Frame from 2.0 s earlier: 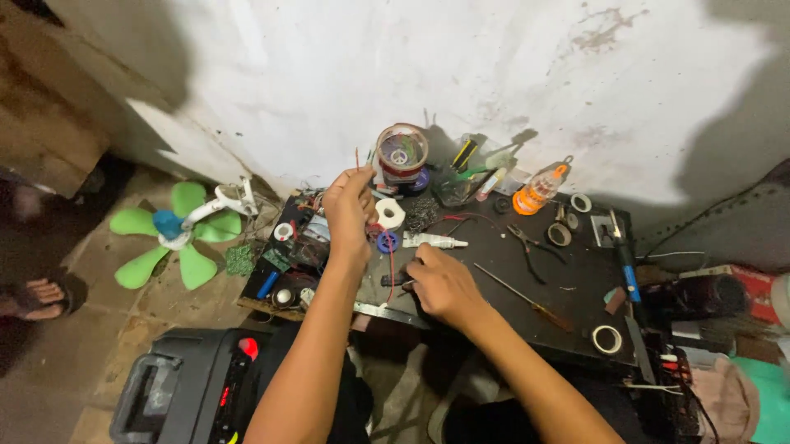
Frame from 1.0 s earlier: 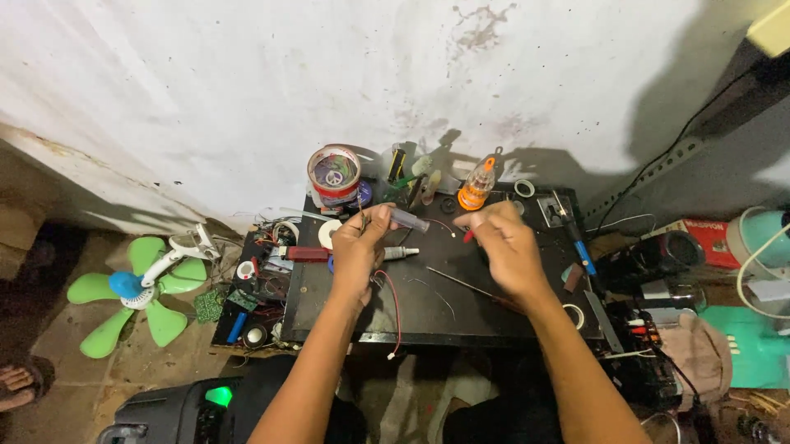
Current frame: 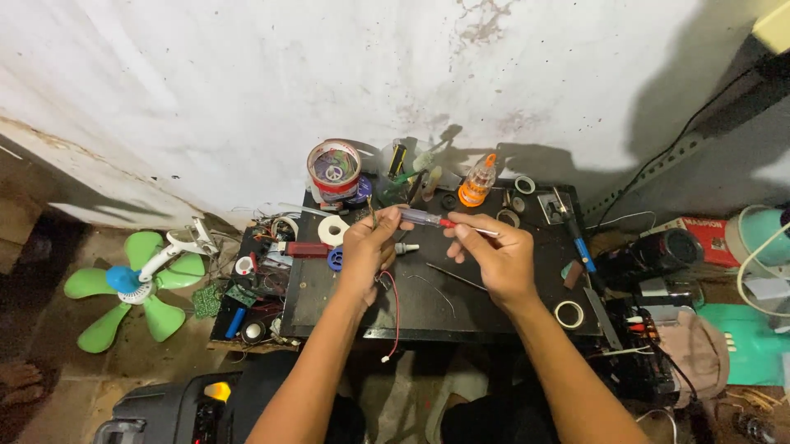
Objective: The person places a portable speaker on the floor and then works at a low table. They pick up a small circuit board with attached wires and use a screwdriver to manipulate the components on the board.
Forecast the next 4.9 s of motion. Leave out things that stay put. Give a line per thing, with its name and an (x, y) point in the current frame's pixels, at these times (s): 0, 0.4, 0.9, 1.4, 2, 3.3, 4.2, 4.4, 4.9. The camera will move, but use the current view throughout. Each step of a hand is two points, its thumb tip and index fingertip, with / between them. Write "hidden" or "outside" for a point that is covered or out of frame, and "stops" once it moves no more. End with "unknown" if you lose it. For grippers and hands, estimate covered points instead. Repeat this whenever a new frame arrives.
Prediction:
small circuit board with red wires: (377, 261) (388, 265) (397, 235) (412, 222) (411, 233) (409, 237) stops
clear-handled screwdriver with red collar: (438, 222) (442, 227) (446, 235) (480, 213) (508, 209) (506, 221) (522, 216) (520, 216) (513, 219)
left hand: (397, 208)/(406, 210) (414, 215)/(416, 211) (427, 225)/(422, 215) (403, 214)/(417, 230) (427, 225)/(427, 224) (426, 228)/(432, 217) (424, 232)/(430, 238) (425, 229)/(430, 244) (427, 226)/(428, 241)
right hand: (457, 227)/(450, 216) (451, 240)/(453, 220) (446, 248)/(446, 241) (468, 224)/(466, 215) (503, 209)/(497, 201) (493, 222)/(492, 211) (510, 215)/(506, 207) (510, 216)/(507, 209) (500, 220)/(498, 212)

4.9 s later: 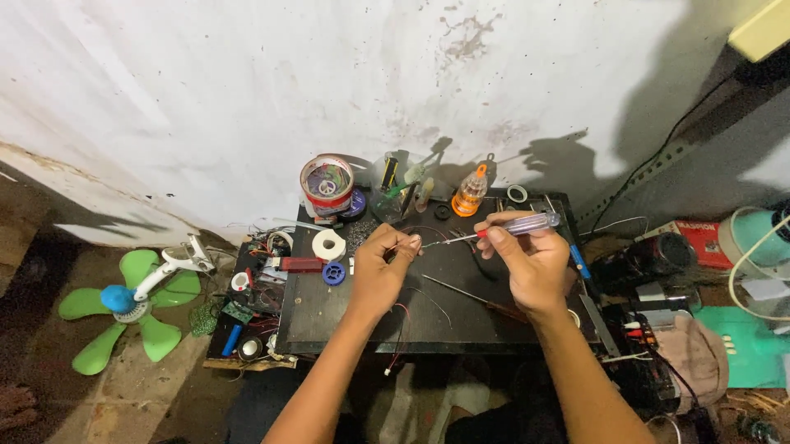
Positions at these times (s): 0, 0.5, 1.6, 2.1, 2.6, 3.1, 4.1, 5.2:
small circuit board with red wires: (401, 250) (401, 250) (398, 250) (375, 243) (375, 248) (370, 271) (376, 281) (406, 262)
clear-handled screwdriver with red collar: (504, 228) (503, 228) (501, 228) (478, 237) (465, 267) (490, 240) stops
black-handled pliers: (475, 253) (475, 253) (475, 253) (475, 253) (475, 253) (475, 253) (469, 245) (432, 252)
left hand: (419, 237)/(421, 253) (419, 238)/(420, 253) (418, 236)/(417, 251) (386, 224)/(391, 240) (389, 231)/(393, 238) (366, 223)/(376, 234) (383, 225)/(394, 238) (418, 241)/(427, 249)
right hand: (491, 229)/(489, 222) (489, 229)/(489, 222) (488, 229)/(488, 220) (466, 245)/(470, 236) (475, 279)/(477, 260) (506, 263)/(510, 249) (476, 261)/(491, 248) (440, 267)/(433, 271)

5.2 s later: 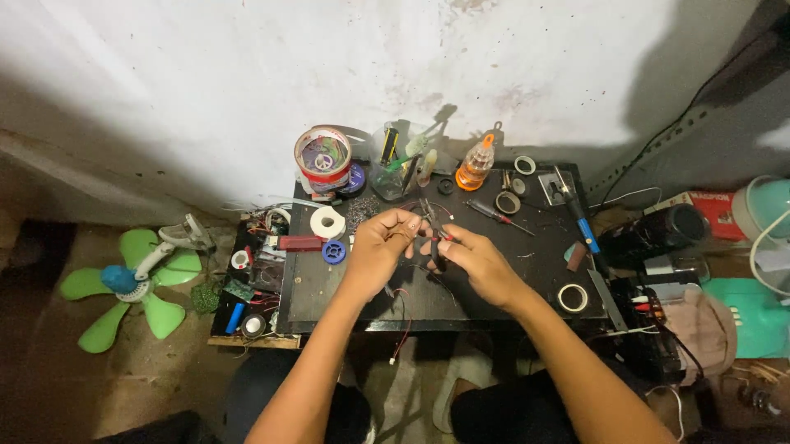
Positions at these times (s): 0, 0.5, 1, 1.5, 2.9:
right hand: (443, 245)/(436, 249) (441, 244)/(426, 243) (438, 243)/(427, 238) (438, 242)/(431, 243) (438, 243)/(455, 264)

